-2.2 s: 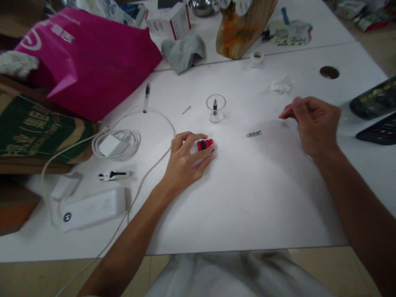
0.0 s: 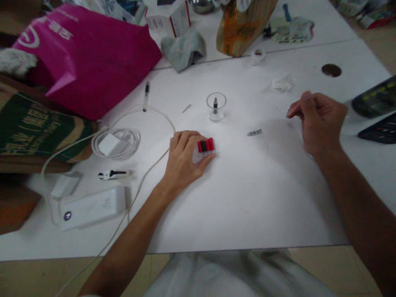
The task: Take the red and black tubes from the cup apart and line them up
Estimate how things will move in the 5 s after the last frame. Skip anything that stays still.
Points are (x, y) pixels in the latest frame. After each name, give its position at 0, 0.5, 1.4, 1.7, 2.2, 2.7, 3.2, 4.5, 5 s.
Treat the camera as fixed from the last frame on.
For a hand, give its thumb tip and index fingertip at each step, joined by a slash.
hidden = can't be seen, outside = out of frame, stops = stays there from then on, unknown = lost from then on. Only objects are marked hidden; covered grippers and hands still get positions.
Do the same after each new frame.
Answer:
left hand: (217, 155)/(207, 141) (211, 162)/(205, 135) (204, 159)/(201, 141) (204, 159)/(201, 142) (189, 137)/(185, 141) (181, 130)/(173, 146) (179, 128)/(162, 154) (180, 126)/(168, 143) (184, 129)/(175, 134)
right hand: (301, 92)/(290, 111) (228, 151)/(226, 137) (215, 155)/(210, 141) (215, 155)/(209, 142) (236, 113)/(245, 118) outside/(297, 12) (250, 15)/(308, 44) (214, 85)/(227, 78) (213, 95)/(220, 88)

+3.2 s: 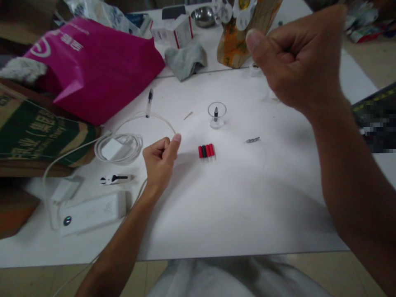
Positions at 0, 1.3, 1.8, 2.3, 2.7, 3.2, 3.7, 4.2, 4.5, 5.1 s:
black tube with clear end: (216, 116) (216, 116) (216, 116) (216, 116) (215, 116) (216, 116) (242, 63) (218, 102) (203, 124) (194, 142)
small silver metal tip: (217, 109) (217, 109) (217, 109) (217, 109) (216, 109) (216, 110) (258, 39) (226, 86) (207, 112) (194, 132)
left hand: (182, 136)/(165, 160) (183, 135)/(171, 149) (187, 138)/(177, 141) (190, 141)/(182, 141) (190, 143)/(182, 140) (190, 141)/(182, 141) (191, 142)/(184, 142) (193, 143)/(186, 144) (193, 144)/(187, 145) (203, 155)/(195, 144)
right hand: (249, 41)/(299, 69) (216, 97)/(228, 92) (214, 106)/(221, 99) (212, 111)/(217, 107) (214, 112)/(215, 110) (213, 112)/(215, 113) (255, 32)/(252, 33) (221, 88)/(233, 84) (205, 113)/(208, 113) (195, 134)/(196, 136)

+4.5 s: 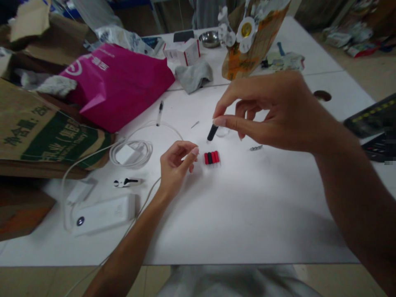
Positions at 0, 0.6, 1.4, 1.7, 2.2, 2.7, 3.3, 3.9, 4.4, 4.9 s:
black tube with clear end: (212, 133) (202, 149) (203, 147) (205, 147) (205, 146) (204, 146) (203, 147) (202, 145) (203, 148) (203, 150)
small silver metal tip: (217, 123) (203, 140) (208, 138) (212, 140) (212, 140) (212, 141) (210, 142) (210, 138) (210, 140) (208, 143)
left hand: (201, 151)/(195, 151) (211, 160)/(203, 151) (208, 156)/(203, 153) (209, 156)/(205, 152) (206, 153)/(206, 155) (204, 151)/(207, 154) (203, 151)/(207, 157) (197, 148)/(208, 158) (209, 157)/(207, 146) (208, 156)/(207, 151)
right hand: (215, 124)/(218, 124) (205, 142)/(205, 144) (208, 135)/(211, 137) (211, 137)/(228, 147) (211, 137)/(228, 147) (212, 138)/(224, 149) (214, 140)/(222, 150) (213, 145)/(207, 146) (216, 144)/(208, 149) (212, 147)/(210, 149)

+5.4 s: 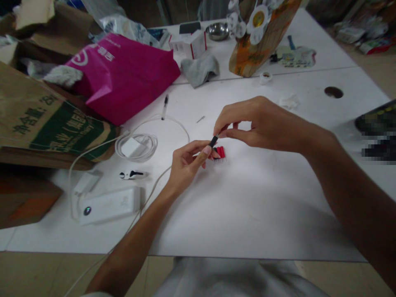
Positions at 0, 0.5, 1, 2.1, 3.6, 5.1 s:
black tube with clear end: (212, 144) (214, 143) (208, 140) (208, 142) (224, 150) (228, 151)
small silver metal tip: (218, 135) (219, 134) (220, 126) (248, 132) (280, 137) (269, 142)
left hand: (215, 147)/(216, 145) (215, 148)/(216, 145) (210, 145)/(213, 144) (215, 149)/(209, 137) (229, 163)/(225, 142) (234, 163)/(230, 144)
right hand: (222, 136)/(216, 142) (221, 135)/(219, 139) (224, 129)/(217, 132) (246, 138)/(247, 136) (280, 140)/(280, 137) (271, 146)/(268, 142)

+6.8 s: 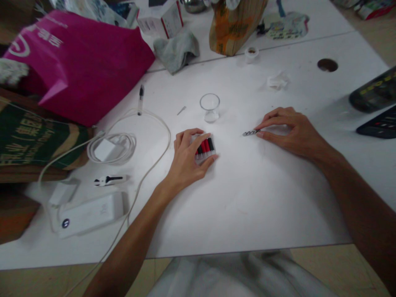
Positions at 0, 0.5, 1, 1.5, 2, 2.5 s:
left hand: (217, 157)/(213, 137) (216, 157)/(212, 136) (217, 157)/(211, 136) (217, 157)/(211, 135) (187, 132)/(189, 132) (163, 124)/(175, 140)
right hand: (258, 134)/(256, 132) (258, 135)/(256, 130) (257, 134)/(258, 132) (258, 134)/(256, 130) (271, 115)/(271, 115) (290, 99)/(283, 110)

